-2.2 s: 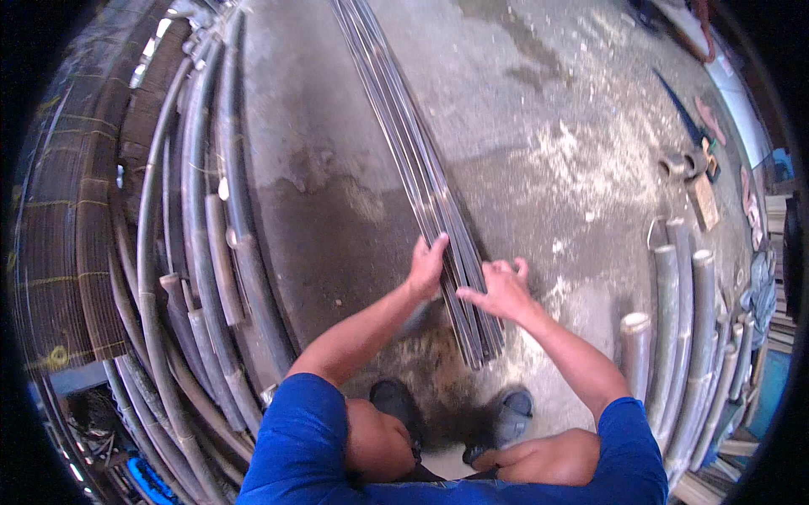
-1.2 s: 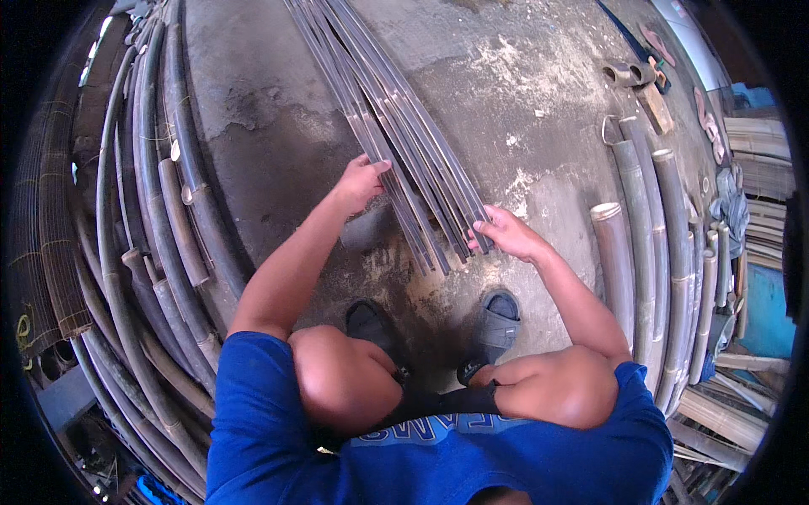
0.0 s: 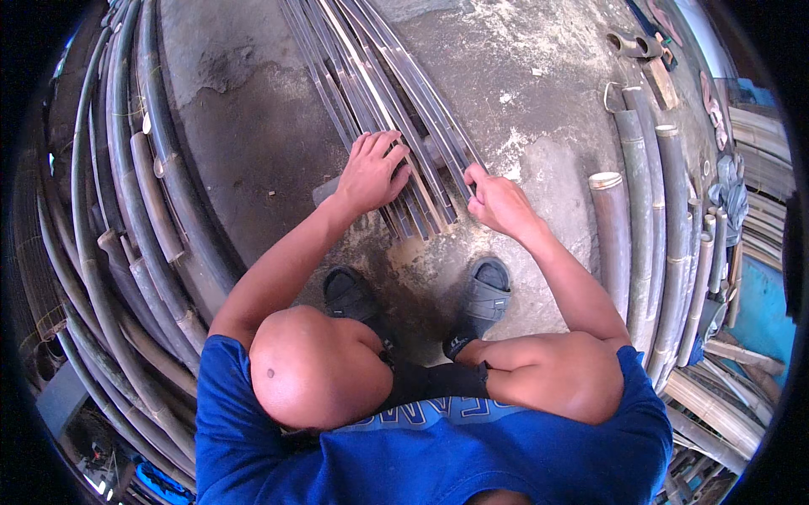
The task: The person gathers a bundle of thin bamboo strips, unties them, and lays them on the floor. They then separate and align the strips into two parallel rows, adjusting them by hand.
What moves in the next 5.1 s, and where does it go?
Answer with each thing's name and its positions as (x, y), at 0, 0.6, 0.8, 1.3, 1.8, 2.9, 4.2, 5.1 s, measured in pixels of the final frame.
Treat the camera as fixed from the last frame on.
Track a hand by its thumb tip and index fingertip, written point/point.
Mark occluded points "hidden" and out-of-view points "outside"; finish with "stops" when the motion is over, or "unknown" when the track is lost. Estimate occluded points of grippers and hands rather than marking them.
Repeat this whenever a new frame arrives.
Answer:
bundle of thin bamboo strips: (373, 88) (379, 89) (374, 89) (378, 86) (340, 27) (351, 18) (352, 38) (347, 29)
thin dark bamboo strip: hidden hidden hidden hidden hidden hidden (218, 99) (260, 88)
left hand: (407, 169)/(405, 150) (421, 158)/(407, 152) (418, 155)/(405, 149) (414, 155)/(395, 143) (431, 159)/(426, 114) (457, 165)/(459, 125) (274, 172)/(283, 168) (325, 157)/(329, 150)
right hand: (477, 200)/(472, 180) (469, 206)/(474, 190) (465, 208)/(466, 193) (455, 213)/(461, 197) (453, 189)/(445, 181) outside (377, 201)/(369, 188) (403, 167)/(397, 150)

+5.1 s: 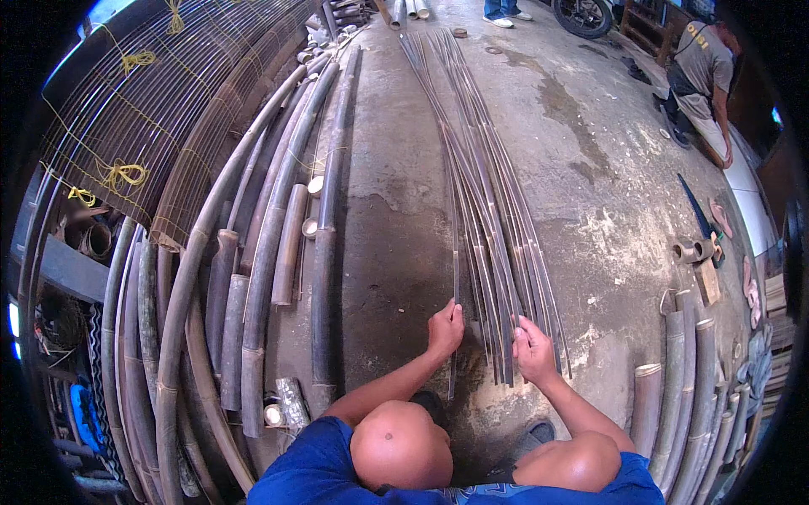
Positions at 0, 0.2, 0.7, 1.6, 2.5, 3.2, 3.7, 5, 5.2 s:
long dark bamboo pole: (329, 202) (329, 202) (329, 202) (315, 209) (272, 214) (292, 193) (249, 236) (335, 224) (335, 224)
thin dark bamboo strip: (455, 234) (437, 205) (405, 201) (361, 225) (361, 225) (361, 225) (361, 225) (361, 225) (375, 236)
thin bamboo strip: hidden hidden (451, 162) (410, 212) (383, 202) (357, 188) (357, 188) (357, 188) (406, 235)
left hand: (457, 304)/(459, 299) (448, 277)/(447, 271) (410, 281)/(413, 284) (326, 334)/(296, 321) (279, 377)/(245, 355) (327, 422)/(296, 408) (290, 370)/(259, 356) (368, 347)/(351, 335) (373, 343)/(360, 336)
right hand: (519, 329)/(517, 317) (516, 325)/(512, 315) (501, 337)/(498, 324) (476, 352)/(472, 343) (416, 351)/(420, 333) (300, 307)/(327, 277) (291, 283)/(291, 267) (425, 347)/(437, 343) (432, 377)/(445, 367)

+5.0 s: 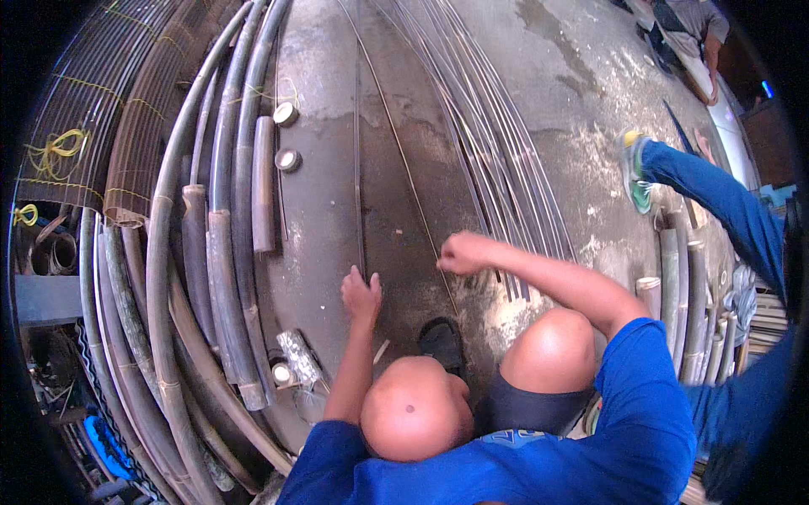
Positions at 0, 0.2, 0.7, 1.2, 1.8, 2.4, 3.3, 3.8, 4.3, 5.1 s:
bundle of thin bamboo strips: (487, 139) (487, 139) (487, 139) (487, 139) (513, 168) (512, 154) (521, 185) (522, 192) (529, 190) (523, 177)
thin bamboo strip: (398, 145) (409, 146) (397, 176) (406, 173) stops
left hand: (373, 275)/(352, 266) (377, 270)/(362, 265) (343, 273)/(343, 270) (368, 250)/(359, 242) (489, 179)/(473, 175) (484, 183)/(487, 188) (494, 196)/(480, 173) (512, 238)/(513, 216) (509, 243)/(505, 214) (506, 248)/(502, 215)
right hand: (440, 268)/(449, 262) (447, 299)/(458, 287) (430, 286)/(427, 286) (491, 260)/(487, 255) (528, 238)/(535, 227) (536, 250)/(532, 240) (578, 257)/(572, 253) (560, 291)/(563, 268) (565, 262)/(558, 269) (539, 282)/(537, 275)

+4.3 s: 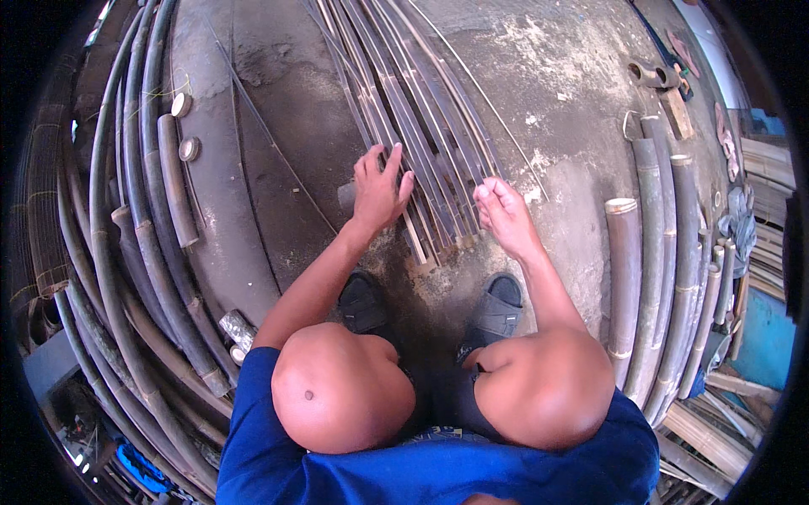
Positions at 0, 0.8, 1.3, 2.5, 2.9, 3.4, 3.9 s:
bundle of thin bamboo strips: (404, 107) (402, 93) (388, 70) (406, 91) stops
thin dark bamboo strip: hidden hidden hidden (189, 106) (208, 148) stops
thin dark bamboo strip: hidden hidden hidden hidden (261, 85) (263, 112) (274, 121)
left hand: (409, 174)/(394, 141) (411, 179)/(396, 142) (410, 176)/(399, 138) (229, 216)/(230, 214) (265, 208)/(243, 199) (301, 208)/(288, 189) (353, 179)/(347, 166)
right hand: (478, 187)/(473, 196) (451, 216)/(450, 206) (447, 198)/(443, 201) (423, 230)/(418, 213) (376, 236)/(370, 228) (356, 256)/(354, 237) (457, 199)/(460, 199)

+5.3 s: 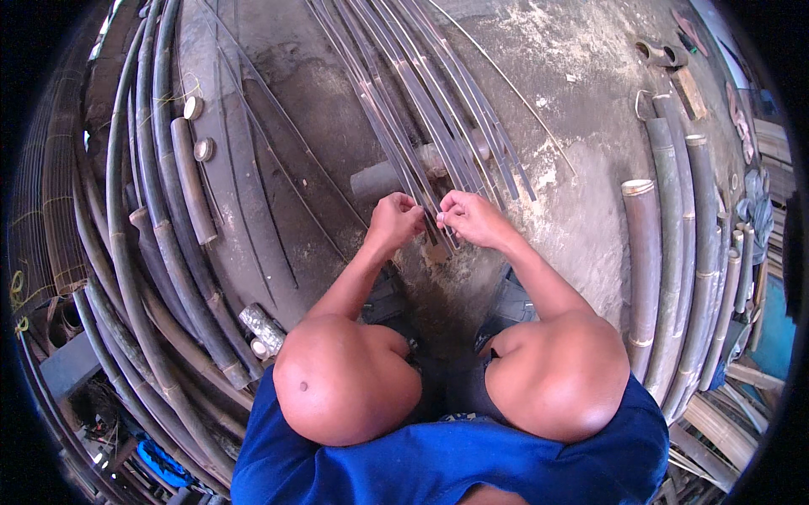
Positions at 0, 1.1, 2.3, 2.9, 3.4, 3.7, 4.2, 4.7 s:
bundle of thin bamboo strips: (417, 95) (417, 95) (420, 97) (415, 93) (433, 99) stops
left hand: (422, 208)/(416, 212) (409, 168)/(413, 166) (375, 170)/(380, 165) (396, 179)/(399, 181) (400, 173)/(400, 175) (357, 171)/(358, 172) (383, 164)/(383, 166) (383, 166)/(386, 170)
right hand: (442, 214)/(444, 213) (565, 155)/(573, 150) (447, 209)/(452, 194) (442, 204)/(448, 193) (427, 226)/(426, 231) (421, 229)/(431, 211) (417, 229)/(419, 228) (415, 218)/(416, 234)

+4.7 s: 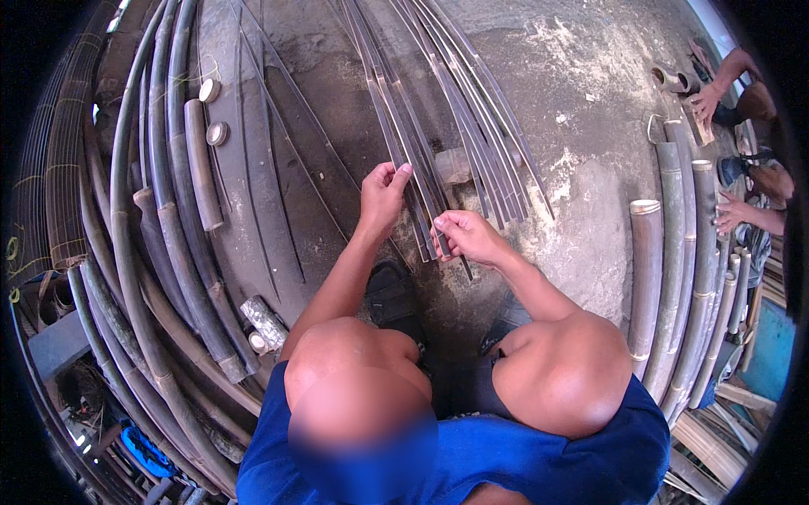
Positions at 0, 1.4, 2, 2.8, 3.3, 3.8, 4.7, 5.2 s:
thin tan bamboo strip: hidden (362, 32) (244, 46) (231, 124) stops
thin bamboo strip: hidden hidden hidden (311, 50) (239, 60) (265, 82) (294, 119) (294, 119)
flat gray bamboo strip: hidden hidden hidden (361, 53) (370, 55) (377, 56) (394, 116) (377, 116)
left hand: (408, 165)/(409, 170) (396, 150)/(401, 148) (260, 199)/(265, 200) (380, 143)/(388, 143) (323, 173)/(334, 168) (331, 174)/(314, 168) (409, 166)/(415, 158) (395, 166)/(402, 161)
right hand: (436, 220)/(435, 236) (409, 203)/(411, 218) (417, 201)/(412, 215) (403, 213)/(398, 225) (412, 215)/(406, 226) (431, 206)/(427, 210) (441, 242)/(444, 253) (489, 243)/(486, 242)

